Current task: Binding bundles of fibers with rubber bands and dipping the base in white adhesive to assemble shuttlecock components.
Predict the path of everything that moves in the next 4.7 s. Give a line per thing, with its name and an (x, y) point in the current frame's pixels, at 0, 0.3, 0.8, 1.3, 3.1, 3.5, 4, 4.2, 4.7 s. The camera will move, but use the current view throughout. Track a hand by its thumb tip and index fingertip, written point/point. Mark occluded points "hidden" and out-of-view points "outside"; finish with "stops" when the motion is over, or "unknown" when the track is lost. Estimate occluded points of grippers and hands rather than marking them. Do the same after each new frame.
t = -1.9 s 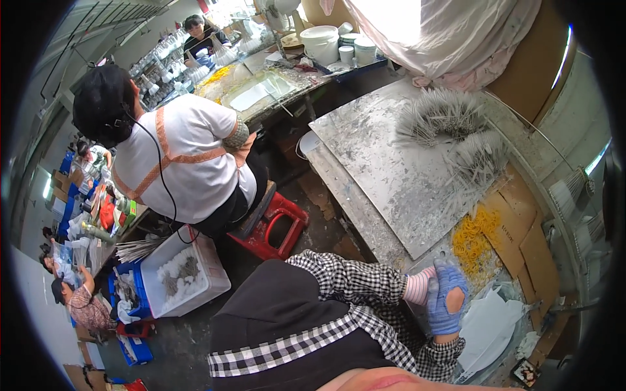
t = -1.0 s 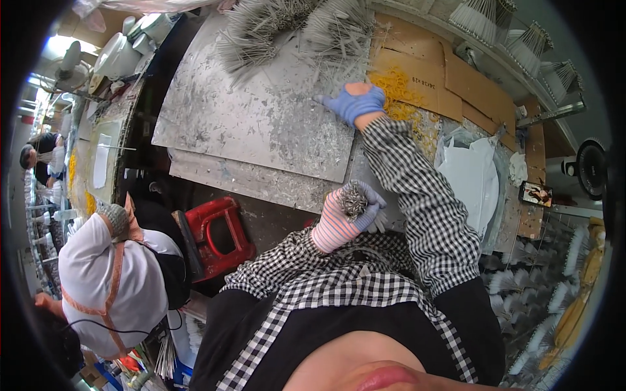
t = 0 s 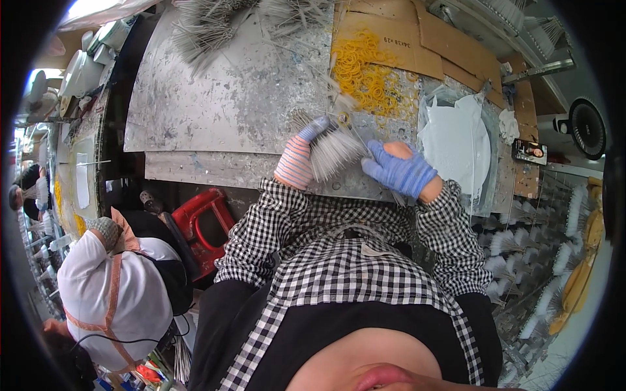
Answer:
bundle of thin wire brushes: (328, 147) (319, 143) (294, 136) (297, 144) (287, 124) (312, 133) (313, 149) (301, 157) (344, 193)
yellow rubber band: (342, 120) (335, 125) (305, 117) (308, 131) hidden (317, 173) stops
left hand: (324, 121)/(340, 125) (321, 119)/(329, 115) (287, 115)/(289, 103) (284, 125)/(291, 108) (262, 105)/(266, 97) (308, 106)/(318, 103) (292, 126)/(305, 99) (288, 138)/(293, 122) (342, 184)/(361, 161)
right hand: (363, 161)/(372, 153) (369, 174)/(370, 159) (351, 115)/(356, 99) (332, 85)/(326, 69) (415, 110)/(400, 101) (366, 159)/(363, 136) (360, 133)/(357, 123) (382, 127)/(381, 120) (368, 116)/(351, 122)

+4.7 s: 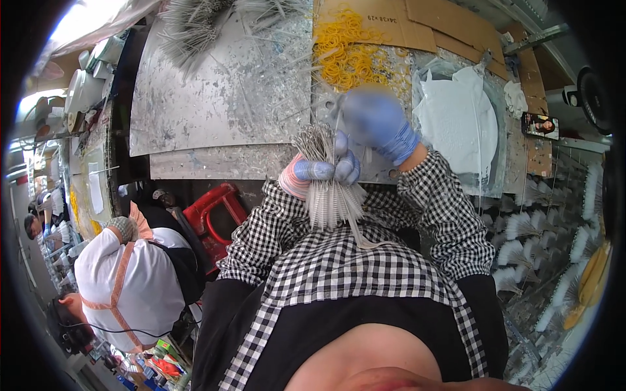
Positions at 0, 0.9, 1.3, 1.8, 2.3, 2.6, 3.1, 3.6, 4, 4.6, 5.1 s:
bundle of thin wire brushes: (328, 178) (312, 159) (339, 186) (348, 185) (349, 201) (344, 188) (333, 186) (321, 184) (312, 182) (237, 97) (254, 152)
left hand: (325, 168)/(344, 143) (316, 149)/(322, 132) (358, 174)/(354, 165) (368, 181)/(364, 167) (363, 193)/(361, 177) (353, 166)/(352, 158) (361, 164)/(360, 149) (363, 149)/(362, 136) (323, 167)/(318, 157) (239, 107)/(225, 97) (255, 128)/(256, 119)
right hand: (347, 96)/(333, 104) (374, 187)/(370, 160) (381, 155)/(365, 160) (367, 171)/(358, 162) (358, 176)/(355, 154) (398, 197)/(400, 175) (381, 209)/(393, 149) (319, 187)/(312, 157) (326, 101)/(319, 88) (314, 79)/(304, 65) (298, 80)/(293, 55)

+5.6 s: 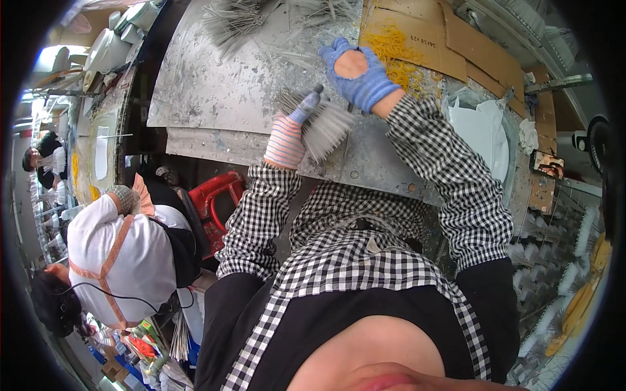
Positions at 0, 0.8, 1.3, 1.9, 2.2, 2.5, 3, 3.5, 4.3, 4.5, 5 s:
bundle of thin wire brushes: (317, 120) (380, 129) (365, 130) (344, 190) (341, 184) (354, 207) (352, 221) (362, 151) (291, 212) (297, 212) (373, 159)
left hand: (314, 98)/(319, 90) (383, 140)/(377, 123) (378, 147)/(376, 119) (360, 184)/(367, 162) (348, 165)/(350, 149) (370, 199)/(373, 186) (366, 212)/(372, 184) (369, 153)/(369, 148) (287, 201)/(290, 184) (292, 202)/(292, 183) (386, 170)/(388, 152)
right hand: (333, 67)/(327, 54) (395, 130)/(389, 102) (446, 117)/(433, 97) (439, 114)/(433, 107) (375, 194)/(374, 183) (397, 161)/(377, 154) (344, 198)/(332, 162) (397, 108)/(396, 97) (320, 165)/(322, 162) (325, 130)/(324, 125) (408, 158)/(410, 130)

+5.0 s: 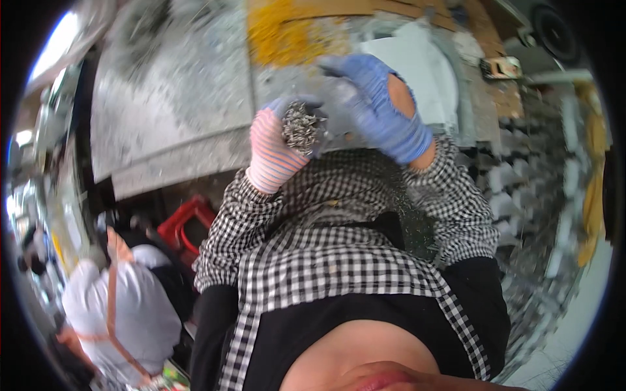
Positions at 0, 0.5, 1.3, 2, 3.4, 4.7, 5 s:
bundle of thin wire brushes: (302, 127) (290, 133) (274, 142) (281, 163) (315, 187) (288, 186) (294, 172)
left hand: (324, 133)/(316, 113) (302, 136)/(286, 116) (283, 164)/(290, 135) (302, 161)/(294, 137) (269, 208)/(267, 195) (304, 209)/(310, 195) (316, 215)/(309, 191)
right hand: (334, 106)/(324, 73) (248, 174)/(239, 129) (296, 156)/(299, 103) (302, 170)/(305, 120) (344, 208)/(339, 179) (300, 218)/(298, 183) (295, 211)/(290, 187)

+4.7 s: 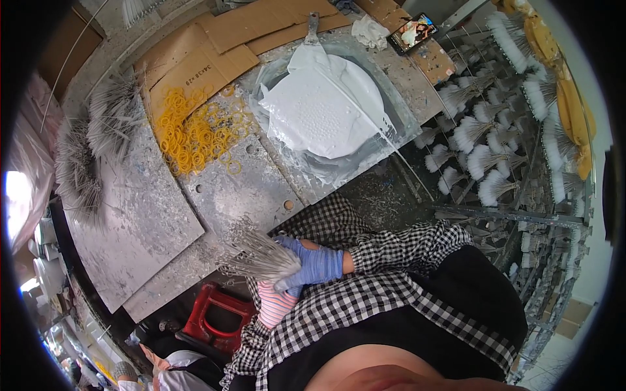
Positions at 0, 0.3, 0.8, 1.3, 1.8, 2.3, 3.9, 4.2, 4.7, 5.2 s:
bundle of thin wire brushes: (262, 258) (263, 244) (271, 265) (252, 277) (224, 236) (248, 271) hidden hidden (212, 241) (242, 251)
left hand: (286, 270)/(287, 255) (299, 270)/(285, 251) (282, 287)/(269, 235) (284, 244)/(264, 224) (236, 232)/(219, 216) (261, 290)/(229, 210) (235, 212)/(224, 201) (234, 248)/(223, 236) (225, 218)/(208, 211) (233, 225)/(235, 211)
right hand: (279, 285)/(270, 252) (273, 280)/(264, 258) (294, 293)/(283, 280) (253, 251)/(224, 215) (241, 254)/(218, 193) (277, 293)/(249, 276) (179, 290)/(166, 257) (203, 305)/(169, 264) (238, 249)/(199, 201) (252, 250)/(225, 209)

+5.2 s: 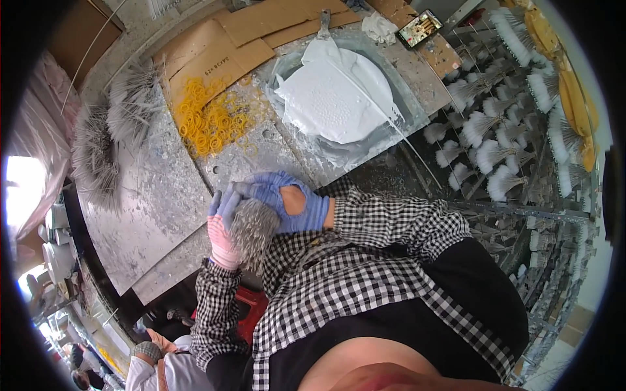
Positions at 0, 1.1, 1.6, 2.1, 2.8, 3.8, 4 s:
bundle of thin wire brushes: (252, 230) (273, 223) (272, 219) (297, 195) (279, 218) (279, 242) (270, 248)
left hand: (245, 205)/(248, 192) (287, 250)/(280, 230) (289, 243)/(284, 233) (256, 269)/(261, 262) (315, 253)/(306, 230) (308, 252)/(282, 195) (288, 219)/(270, 195)
right hand: (263, 229)/(238, 187) (292, 263)/(285, 224) (283, 244)/(283, 223) (305, 234)/(301, 205) (291, 254)/(283, 225) (292, 262)/(274, 245) (265, 226)/(241, 194)

